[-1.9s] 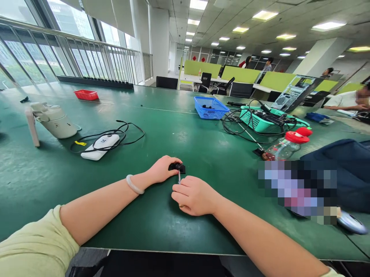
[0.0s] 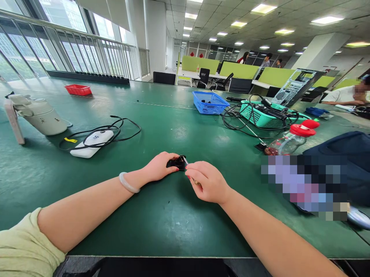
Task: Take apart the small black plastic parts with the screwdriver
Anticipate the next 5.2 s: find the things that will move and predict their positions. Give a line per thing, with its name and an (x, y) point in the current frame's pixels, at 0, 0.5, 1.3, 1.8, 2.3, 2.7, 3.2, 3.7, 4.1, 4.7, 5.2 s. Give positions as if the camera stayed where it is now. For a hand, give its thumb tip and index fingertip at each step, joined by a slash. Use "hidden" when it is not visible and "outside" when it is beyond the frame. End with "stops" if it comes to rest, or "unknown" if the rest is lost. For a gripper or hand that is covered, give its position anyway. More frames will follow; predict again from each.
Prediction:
small clear-handled screwdriver: (190, 168) (202, 160) (204, 157) (199, 157) (199, 163) (201, 164) (193, 163) (207, 154) (200, 149) (198, 156) (196, 160)
small black insert with metal contacts: (183, 158) (187, 150) (187, 150) (187, 150) (187, 150) (187, 150) (187, 150) (187, 150) (187, 150) (181, 158) hidden
left hand: (178, 169)/(181, 160) (177, 170)/(182, 162) (178, 171)/(184, 163) (174, 172)/(185, 162) (175, 173)/(185, 161) (176, 173)/(185, 160) (178, 173)/(187, 163) (169, 158)/(176, 154) (176, 163)/(174, 161) (176, 167)/(179, 156) (179, 168)/(185, 160)
right hand: (193, 176)/(183, 177) (203, 159)/(206, 154) (205, 156)/(211, 146) (200, 158)/(201, 147) (199, 162)/(201, 151) (198, 164)/(202, 159) (193, 166)/(190, 160) (207, 156)/(211, 151) (202, 150)/(202, 148) (199, 156)/(200, 151) (198, 160)/(199, 154)

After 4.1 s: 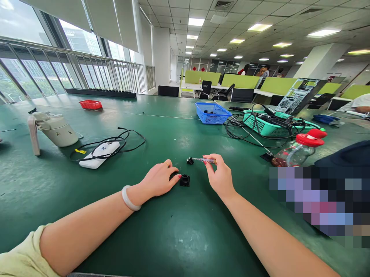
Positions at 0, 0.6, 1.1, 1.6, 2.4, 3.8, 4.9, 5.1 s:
small clear-handled screwdriver: (204, 160) (201, 167) (200, 171) (201, 174) (200, 174) stops
black plastic housing with round opening: (184, 181) (176, 175) (179, 175) (122, 179) (90, 177) stops
small black insert with metal contacts: (190, 161) (185, 169) hidden hidden hidden (76, 163) (83, 173) (83, 173)
left hand: (180, 174)/(178, 172) (180, 178)/(183, 167) (183, 179)/(189, 170) (129, 181)/(133, 171) (92, 165)/(95, 161) (82, 162)/(82, 158) (87, 174)/(95, 169) (86, 173)/(93, 167)
right hand: (206, 161)/(206, 159) (203, 167)/(204, 162) (202, 171)/(202, 166) (203, 173)/(203, 167) (202, 173)/(201, 168) stops

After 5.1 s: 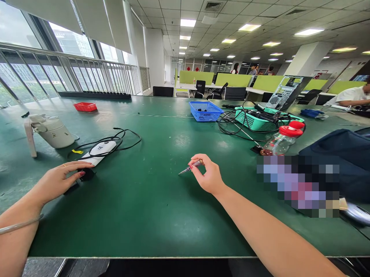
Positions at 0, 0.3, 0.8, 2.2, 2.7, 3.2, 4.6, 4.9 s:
small clear-handled screwdriver: (190, 168) (190, 168) (191, 167) (191, 167) (190, 167) (191, 167) (201, 161) (199, 165)
black plastic housing with round opening: (87, 175) (87, 175) (89, 175) hidden hidden (83, 179) (179, 173) (183, 170)
small black insert with metal contacts: (82, 171) (74, 167) hidden hidden hidden hidden hidden hidden
flat black plastic cover: (71, 189) (71, 189) hidden hidden hidden (76, 182) hidden (177, 169)
left hand: (84, 171)/(91, 166) (85, 162)/(82, 164) (92, 166)/(86, 168) unknown
right hand: (193, 166)/(192, 162) (192, 166)/(191, 162) (193, 166)/(192, 161) (193, 166)/(191, 161) (192, 167)/(190, 162) (192, 167)/(190, 162) (200, 158)/(202, 147) (196, 160)/(198, 163)

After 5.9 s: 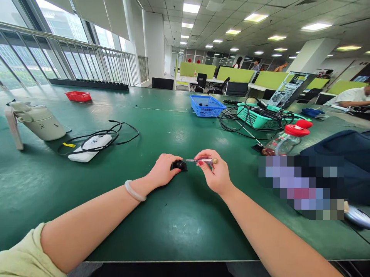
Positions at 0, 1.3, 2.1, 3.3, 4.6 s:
right hand: (199, 160)/(198, 157) (202, 142)/(209, 145) (203, 142)/(209, 148) (209, 143)/(213, 146) (198, 146)/(204, 151)

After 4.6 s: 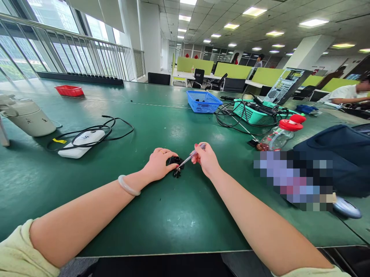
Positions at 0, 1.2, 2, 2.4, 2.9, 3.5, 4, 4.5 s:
small clear-handled screwdriver: (191, 156) (194, 151) (187, 156) (195, 150) (202, 151) (208, 151) (202, 155) (199, 156)
black plastic housing with round opening: (176, 161) (179, 163) (179, 163) (178, 159) (176, 161) (187, 177) (122, 173) hidden
small black insert with metal contacts: (177, 173) (188, 190) (188, 190) (188, 190) (188, 190) (190, 189) (126, 176) hidden
left hand: (176, 164)/(178, 158) (175, 166)/(180, 154) (175, 166)/(181, 158) (171, 159)/(180, 152) (168, 155)/(170, 155) (197, 197)/(196, 182) (128, 180)/(130, 174) unknown
right hand: (192, 142)/(198, 147) (192, 146)/(198, 146) (183, 157)/(184, 158) (196, 146)/(198, 147) (201, 143)/(203, 146) (209, 140)/(212, 145) (203, 143)/(204, 147) (199, 145)/(202, 149)

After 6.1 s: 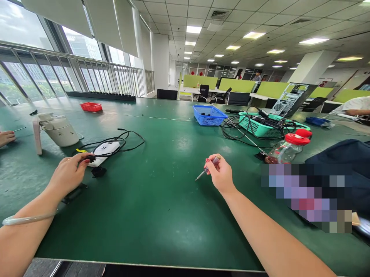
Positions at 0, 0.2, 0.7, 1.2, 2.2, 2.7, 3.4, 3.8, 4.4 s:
small black insert with metal contacts: (89, 158) (93, 163) (94, 161) (90, 158) (91, 169) (99, 172) hidden hidden (100, 166)
left hand: (88, 159)/(93, 156) (90, 162)/(95, 160) (94, 162)/(97, 159) (92, 161)/(93, 154) (105, 166)/(95, 170) unknown

